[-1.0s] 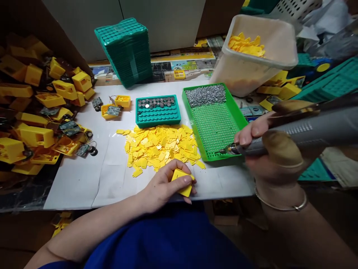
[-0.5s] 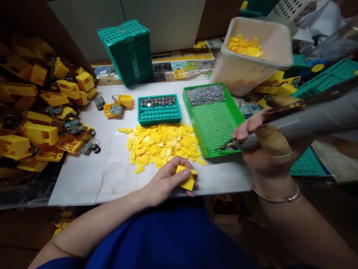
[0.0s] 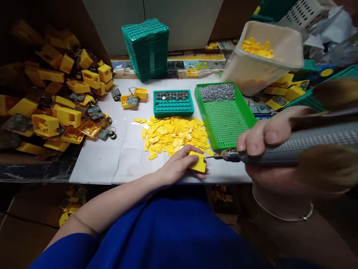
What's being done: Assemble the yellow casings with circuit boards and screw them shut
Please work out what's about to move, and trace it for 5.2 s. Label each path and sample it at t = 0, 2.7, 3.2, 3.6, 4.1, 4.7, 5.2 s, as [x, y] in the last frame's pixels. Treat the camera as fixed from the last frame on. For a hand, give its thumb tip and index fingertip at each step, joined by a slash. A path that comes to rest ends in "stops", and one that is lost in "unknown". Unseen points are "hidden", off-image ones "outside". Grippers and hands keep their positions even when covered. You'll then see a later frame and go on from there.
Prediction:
grey electric screwdriver: [299, 148] hidden hidden hidden hidden hidden [230, 152]
yellow casing with circuit board: [129, 102] [113, 159] [107, 160] [102, 159] [105, 161] [132, 179] [136, 178]
yellow casing with circuit board: [140, 93] [140, 93] [140, 121] [139, 86] [139, 91] stops
left hand: [202, 157]/[202, 154] [112, 166]/[122, 151] [114, 169]/[108, 165] [96, 168]/[104, 166] [107, 168]/[106, 167] [148, 197]/[134, 162] [140, 189]/[136, 170]

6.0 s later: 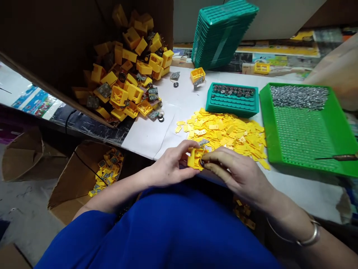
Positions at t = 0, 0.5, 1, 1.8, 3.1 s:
yellow casing with circuit board: [196, 158] [193, 153] [194, 156] [195, 147] [200, 153]
left hand: [202, 173]/[200, 150] [205, 161]/[195, 144] [199, 165]/[198, 149] [204, 148]/[200, 139] [209, 157]/[210, 148]
right hand: [207, 162]/[203, 164] [216, 159]/[207, 151] [214, 158]/[211, 144] [216, 170]/[205, 165] [208, 156]/[198, 151]

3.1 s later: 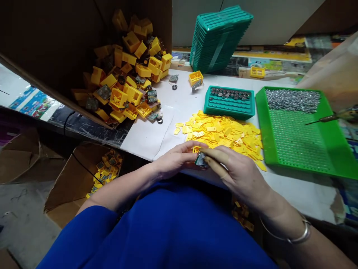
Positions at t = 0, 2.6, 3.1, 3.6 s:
grey electric screwdriver: [342, 116] hidden outside outside
yellow casing with circuit board: [199, 155] [247, 166] [246, 164] [245, 164]
left hand: [207, 159]/[208, 150] [248, 166]/[252, 161] [248, 163]/[250, 158] [245, 164]/[252, 158]

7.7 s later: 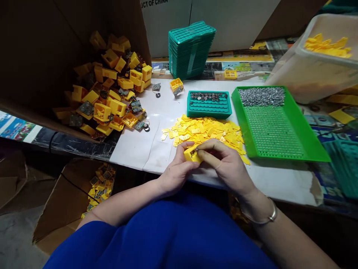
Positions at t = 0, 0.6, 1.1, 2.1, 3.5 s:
yellow casing with circuit board: [192, 155] [194, 159] [188, 155] [178, 158] [194, 163]
small button battery: [194, 151] [189, 151] [185, 151] hidden hidden
small flat yellow cover: hidden hidden hidden [209, 140] [202, 165]
left hand: [200, 165]/[193, 145] [196, 157]/[196, 150] [192, 167]/[189, 145] [181, 154]/[183, 151] [198, 157]/[195, 153]
right hand: [197, 151]/[197, 153] [226, 102]/[221, 104] [201, 119]/[203, 123] [210, 139]/[206, 139] [206, 167]/[206, 169]

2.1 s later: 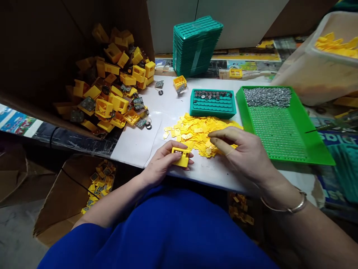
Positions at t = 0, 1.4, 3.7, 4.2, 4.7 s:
grey electric screwdriver: [342, 124] [342, 124] hidden outside hidden
yellow casing with circuit board: [180, 157] [196, 162] [238, 166] [238, 164] [237, 163]
small flat yellow cover: [213, 140] [205, 164] [241, 161] stops
left hand: [184, 153]/[185, 150] [201, 157]/[198, 153] [263, 167]/[242, 162] [258, 162]/[241, 161] [246, 163]/[240, 157]
right hand: [213, 139]/[209, 139] [209, 167]/[209, 169] outside outside unknown

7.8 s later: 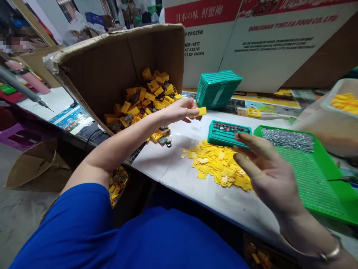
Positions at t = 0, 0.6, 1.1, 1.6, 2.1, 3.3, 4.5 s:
yellow casing with circuit board: [200, 112] [180, 172] [188, 180] [187, 183] [200, 177] [213, 183] [211, 176]
left hand: [201, 112]/[195, 112] [184, 180]/[175, 177] [194, 194]/[186, 184] [187, 193]/[191, 177] [206, 194]/[199, 173] [223, 200]/[214, 177] [223, 177]/[215, 169]

